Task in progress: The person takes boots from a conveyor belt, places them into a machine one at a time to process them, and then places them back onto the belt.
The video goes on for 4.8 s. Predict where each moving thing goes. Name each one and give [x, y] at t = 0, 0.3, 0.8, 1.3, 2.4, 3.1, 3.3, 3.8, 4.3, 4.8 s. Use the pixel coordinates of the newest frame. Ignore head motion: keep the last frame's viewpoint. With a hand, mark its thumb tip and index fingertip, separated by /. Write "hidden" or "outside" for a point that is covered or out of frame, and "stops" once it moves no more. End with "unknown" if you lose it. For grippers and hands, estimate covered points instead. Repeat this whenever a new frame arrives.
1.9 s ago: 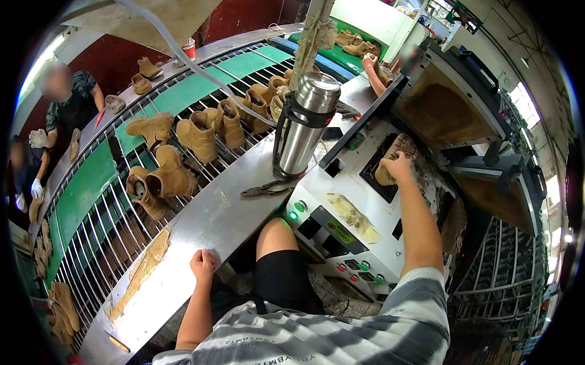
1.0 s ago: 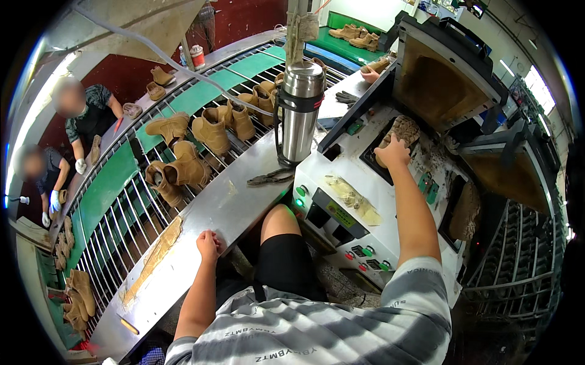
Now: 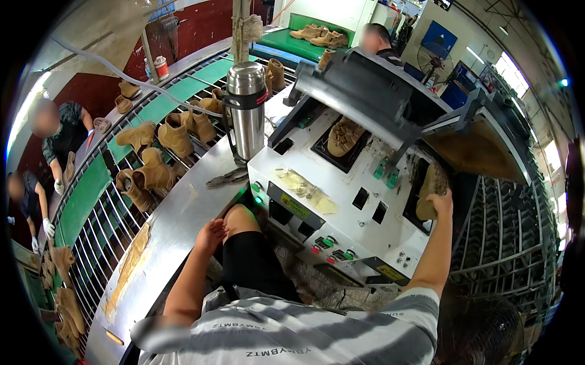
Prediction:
tan suede boot: [431, 192] [445, 196] [419, 215] [131, 233] [115, 214] [119, 208] stops
tan suede boot: [136, 136] [136, 136] [136, 136] [136, 136] [141, 132] [125, 166] [156, 215] [264, 243] [402, 255] [440, 192]
left hand: [211, 220]/[221, 221] [191, 235]/[199, 233] [267, 258]/[276, 238] [127, 261]/[133, 244] [131, 224]/[113, 223] [141, 223]/[154, 213] [150, 211]/[169, 197] [254, 213]/[280, 218] [285, 261]/[279, 261] [282, 259]/[277, 259]
right hand: [430, 196]/[449, 185] [430, 212]/[456, 215] [397, 245]/[406, 228] [199, 253]/[192, 238] [160, 135]/[166, 130] [140, 144]/[145, 151] [164, 225]/[182, 228] [302, 250]/[279, 237] [405, 280]/[419, 251] [445, 191]/[463, 176]

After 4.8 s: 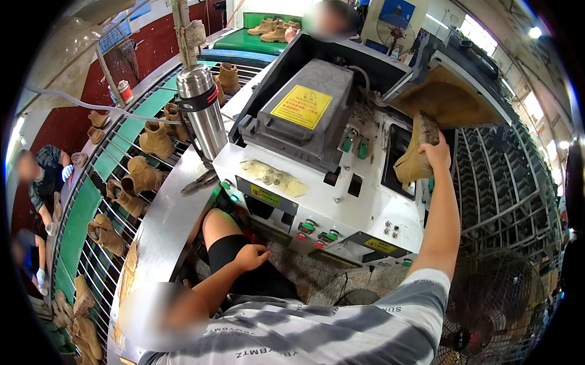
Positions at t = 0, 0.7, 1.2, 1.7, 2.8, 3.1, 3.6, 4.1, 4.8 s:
tan suede boot: hidden hidden hidden hidden [328, 109] [288, 117] [119, 267] [102, 245] [108, 240]
tan suede boot: [417, 151] [409, 153] [406, 161] stops
left hand: [269, 254]/[265, 254] [270, 252]/[266, 253] [324, 255]/[323, 254] [247, 227]/[249, 230] [164, 274]/[168, 275] [187, 247]/[192, 238] [122, 293]/[124, 280] [113, 246]/[104, 252] [87, 286]/[88, 299]
right hand: [424, 151]/[439, 132] [403, 156]/[418, 147] [418, 264]/[411, 266] [304, 251]/[306, 253] [317, 87]/[340, 77] [285, 108]/[311, 89] [181, 263]/[179, 258] [217, 234]/[218, 234] [216, 235]/[217, 235]

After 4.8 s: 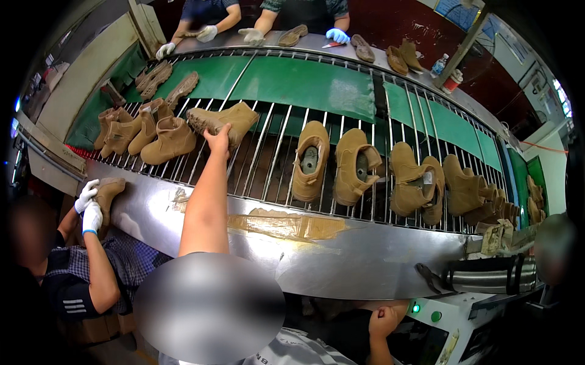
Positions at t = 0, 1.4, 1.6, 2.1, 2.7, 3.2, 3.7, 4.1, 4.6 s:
tan suede boot: [224, 123] [492, 350] [491, 343] [485, 340] [492, 334] [488, 336] [488, 336] [488, 336] hidden
left hand: [224, 125]/[205, 128] [346, 272]/[345, 272] [344, 272]/[343, 273] [342, 274]/[342, 275] [342, 266]/[341, 266] [378, 283]/[377, 270] [401, 306]/[402, 307] [339, 254]/[340, 259] outside/[409, 364]
right hand: [380, 310]/[381, 312] [502, 350]/[510, 354] [504, 338]/[511, 342] [493, 333]/[496, 341] [483, 333]/[495, 333] outside outside unknown

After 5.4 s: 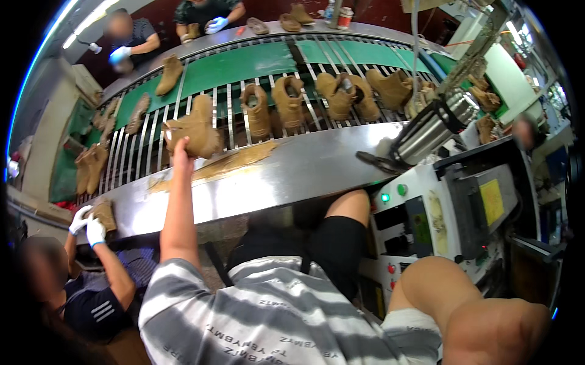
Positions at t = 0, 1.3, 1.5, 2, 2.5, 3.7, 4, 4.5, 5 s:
tan suede boot: [194, 130] [242, 112] stops
left hand: [189, 137]/[191, 133] [304, 147]/[303, 147] [300, 149]/[299, 149] [299, 149]/[299, 149] [299, 150]/[298, 151] [299, 151]/[298, 152] stops

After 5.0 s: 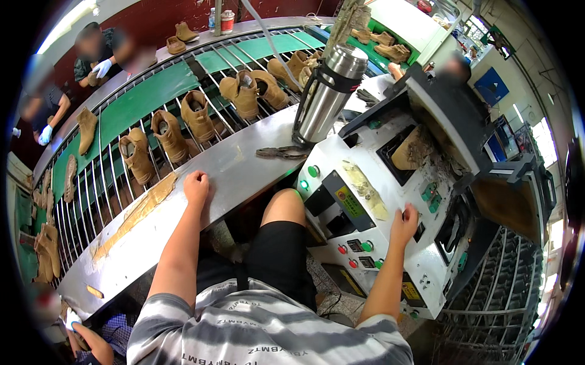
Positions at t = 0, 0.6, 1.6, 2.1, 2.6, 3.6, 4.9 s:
tan suede boot: [413, 149] [415, 149] [145, 192] [127, 229] [120, 182] [136, 158] [136, 158]
tan suede boot: hidden hidden [102, 201] [102, 201] [102, 201] [97, 177] [419, 252]
left hand: [203, 176]/[204, 176] [205, 183]/[207, 183] [128, 227]/[138, 208] [136, 254]/[118, 247] [131, 195]/[117, 197] [103, 187]/[94, 171] [265, 210]/[261, 215]
right hand: [399, 209]/[408, 203] [419, 136]/[442, 141] [204, 233]/[199, 207] [255, 233]/[255, 226] [269, 229]/[269, 229] [274, 228]/[273, 227] [427, 265]/[430, 250]

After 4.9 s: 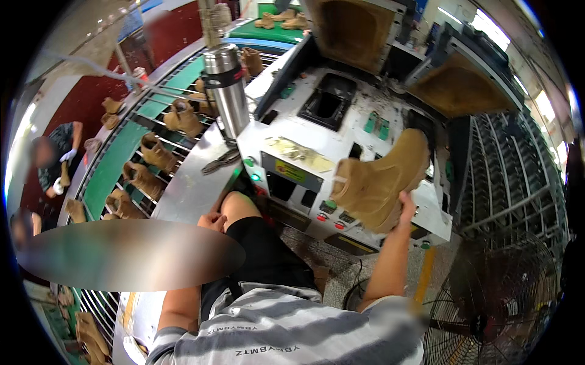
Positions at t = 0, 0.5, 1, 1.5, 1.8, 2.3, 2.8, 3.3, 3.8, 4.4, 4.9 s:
tan suede boot: [382, 182] [438, 141] [425, 140] [424, 140] [424, 140] [424, 140] hidden hidden hidden hidden hidden
left hand: [224, 219]/[225, 225] [254, 225]/[248, 237] [252, 225]/[247, 238] [323, 235]/[318, 236] [349, 226]/[347, 227] [212, 190]/[211, 195] [187, 202]/[187, 207] stops
right hand: [400, 191]/[398, 175] [442, 130]/[454, 121] [420, 132]/[432, 129] [434, 235]/[430, 239] [424, 246]/[418, 252] [362, 177]/[367, 172] stops

